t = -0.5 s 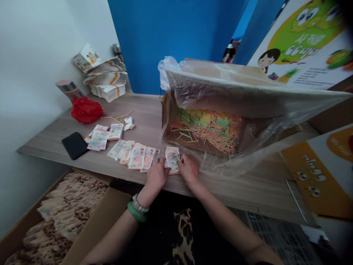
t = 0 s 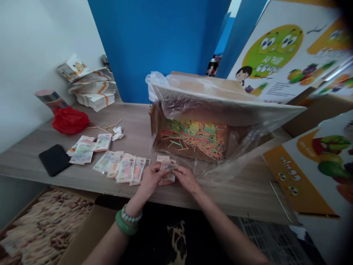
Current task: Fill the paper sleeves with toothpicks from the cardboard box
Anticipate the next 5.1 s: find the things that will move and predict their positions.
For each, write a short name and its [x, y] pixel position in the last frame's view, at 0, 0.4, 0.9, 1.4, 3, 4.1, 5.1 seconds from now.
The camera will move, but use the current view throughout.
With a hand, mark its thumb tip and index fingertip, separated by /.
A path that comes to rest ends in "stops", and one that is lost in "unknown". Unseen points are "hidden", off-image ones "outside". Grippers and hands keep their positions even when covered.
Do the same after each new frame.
printed toothpick sleeve: [168, 170] [178, 161] [162, 163] [180, 170] [182, 167] [183, 167] [179, 150]
left hand: [168, 169]/[166, 172] [161, 166]/[162, 166] [163, 164]/[164, 166] [176, 167]/[181, 169] [177, 166]/[180, 167] [177, 166]/[181, 167] [175, 147]/[181, 145]
right hand: [173, 172]/[169, 174] [182, 164]/[181, 169] [180, 154]/[175, 155] [181, 143]/[174, 143] [176, 136]/[178, 129] [179, 127]/[179, 129] unknown

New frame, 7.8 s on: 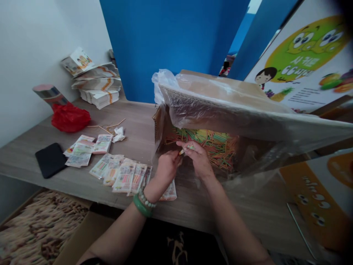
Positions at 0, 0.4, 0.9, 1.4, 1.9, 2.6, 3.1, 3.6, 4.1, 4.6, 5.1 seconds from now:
printed toothpick sleeve: [179, 158] [187, 147] [191, 152] [133, 181] [131, 176] [122, 174] stops
printed toothpick sleeve: hidden hidden hidden [163, 180] [167, 181] [171, 178] [172, 172] [172, 172] [175, 166] [174, 176] [179, 167]
bunch of green toothpicks: [186, 149] [192, 136] [191, 150] hidden hidden hidden hidden hidden hidden hidden hidden
bunch of orange toothpicks: hidden hidden hidden hidden hidden hidden hidden hidden [185, 144] [180, 154] [187, 146]
left hand: [179, 156]/[180, 161] [191, 140]/[192, 142] [192, 152]/[193, 147] [137, 173]/[138, 175] [129, 170]/[130, 164] [173, 170]/[174, 174] [170, 165]/[174, 165] [169, 165]/[174, 164] [174, 162]/[179, 160] [172, 170]/[177, 171] [179, 163]/[180, 165]
right hand: [183, 149]/[183, 150] [191, 139]/[190, 131] [194, 154]/[194, 154] [158, 190]/[156, 192] [174, 181]/[174, 170] [177, 149]/[174, 151] [168, 137]/[167, 140] [181, 133]/[179, 133] [182, 145]/[181, 146] [183, 156]/[179, 156] [185, 147]/[184, 147]

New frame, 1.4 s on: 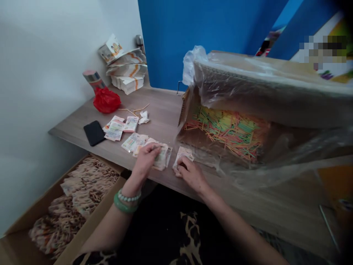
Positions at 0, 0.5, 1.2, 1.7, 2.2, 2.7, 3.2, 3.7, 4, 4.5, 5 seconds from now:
printed toothpick sleeve: [158, 155] [156, 152] [147, 150] stops
printed toothpick sleeve: [184, 158] [186, 162] [191, 158] [191, 155] [191, 155] [195, 150] [193, 159] [200, 150] [205, 147] [206, 144] [206, 147]
bunch of orange toothpicks: hidden hidden hidden hidden hidden [207, 130] [201, 140] [209, 132] [208, 133] hidden hidden
left hand: [162, 148]/[163, 150] [155, 146]/[155, 141] [193, 151]/[195, 155] [190, 148]/[193, 149] [189, 149]/[194, 148] [195, 146]/[200, 144] [192, 152]/[196, 154] [199, 147]/[200, 149] [206, 143]/[210, 142] [205, 141]/[212, 139] [208, 143]/[212, 140]
right hand: [179, 166]/[177, 167] [193, 162]/[194, 154] [199, 134]/[195, 136] [189, 123]/[188, 125] [204, 119]/[201, 119] [205, 130]/[202, 131] [203, 141]/[199, 142] [207, 132]/[206, 133] [200, 137]/[201, 135] [202, 138]/[203, 140] [202, 138]/[202, 136]

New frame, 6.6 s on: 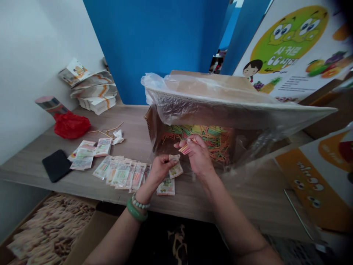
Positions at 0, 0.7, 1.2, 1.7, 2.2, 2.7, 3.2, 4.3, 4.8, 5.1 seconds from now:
printed toothpick sleeve: [175, 166] [173, 165] [178, 148] [147, 178] [132, 175] [132, 178] [125, 174] stops
printed toothpick sleeve: hidden hidden hidden [164, 177] [164, 177] [167, 178] [167, 176] [165, 164] [164, 163] [167, 163]
bunch of orange toothpicks: [186, 148] [177, 152] [179, 148] [145, 180] [136, 177] [135, 181] [125, 176] stops
left hand: [178, 161]/[176, 165] [178, 160]/[174, 165] [178, 143]/[182, 143] [152, 165]/[151, 172] [129, 165]/[127, 155] [129, 173]/[123, 165] [166, 174]/[166, 168] [168, 164]/[168, 162] [167, 163]/[164, 160] [170, 159]/[171, 159]
right hand: [187, 140]/[188, 140] [175, 148]/[177, 150] [183, 148]/[181, 146] [170, 176]/[170, 178] [171, 177]/[172, 169] [176, 177]/[178, 165] [171, 169]/[172, 171] unknown

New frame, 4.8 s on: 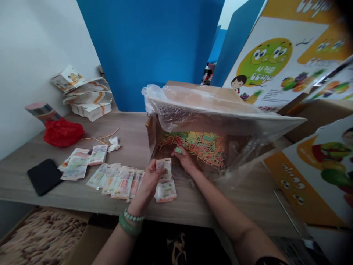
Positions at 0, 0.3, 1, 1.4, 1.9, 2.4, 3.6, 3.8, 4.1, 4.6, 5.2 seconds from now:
printed toothpick sleeve: [164, 169] [167, 169] [166, 169] [166, 171] [167, 171] [169, 172] [165, 168] [165, 167] [161, 178] [125, 181] [124, 182]
printed toothpick sleeve: hidden hidden hidden hidden hidden hidden hidden hidden hidden [164, 182] [174, 180]
bunch of green toothpicks: [179, 151] [179, 150] [181, 151] [173, 159] [171, 162] [173, 162] [165, 162] [163, 167] [158, 182] [140, 183] [124, 183]
left hand: [167, 169]/[163, 166] [170, 165]/[170, 165] [167, 167]/[166, 168] [170, 171]/[166, 176] [172, 173]/[170, 175] [172, 175]/[170, 178] [166, 161]/[169, 161] [162, 161]/[167, 160] [160, 170]/[162, 171] [128, 171]/[125, 163] [173, 176]/[172, 175]
right hand: [176, 152]/[175, 151] [176, 153]/[175, 151] [179, 146]/[180, 147] [172, 152]/[174, 153] [171, 155]/[173, 156] [174, 155]/[177, 156] [170, 161]/[168, 156] [171, 167]/[170, 165] [164, 180]/[165, 181] [169, 184]/[171, 177] [178, 171]/[174, 173]

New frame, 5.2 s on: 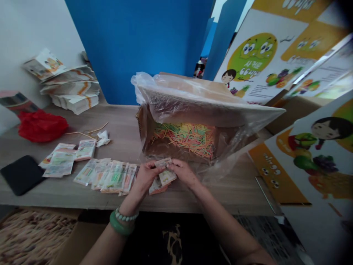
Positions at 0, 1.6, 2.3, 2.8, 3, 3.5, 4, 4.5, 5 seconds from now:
printed toothpick sleeve: [166, 172] hidden [177, 170] [185, 155] [180, 149] [172, 155] stops
bunch of orange toothpicks: hidden hidden [173, 143] [175, 143] [175, 143] [177, 144] [185, 143] [178, 144] [177, 145]
right hand: [171, 163]/[166, 165] [167, 140]/[168, 141] [173, 144]/[173, 143] unknown

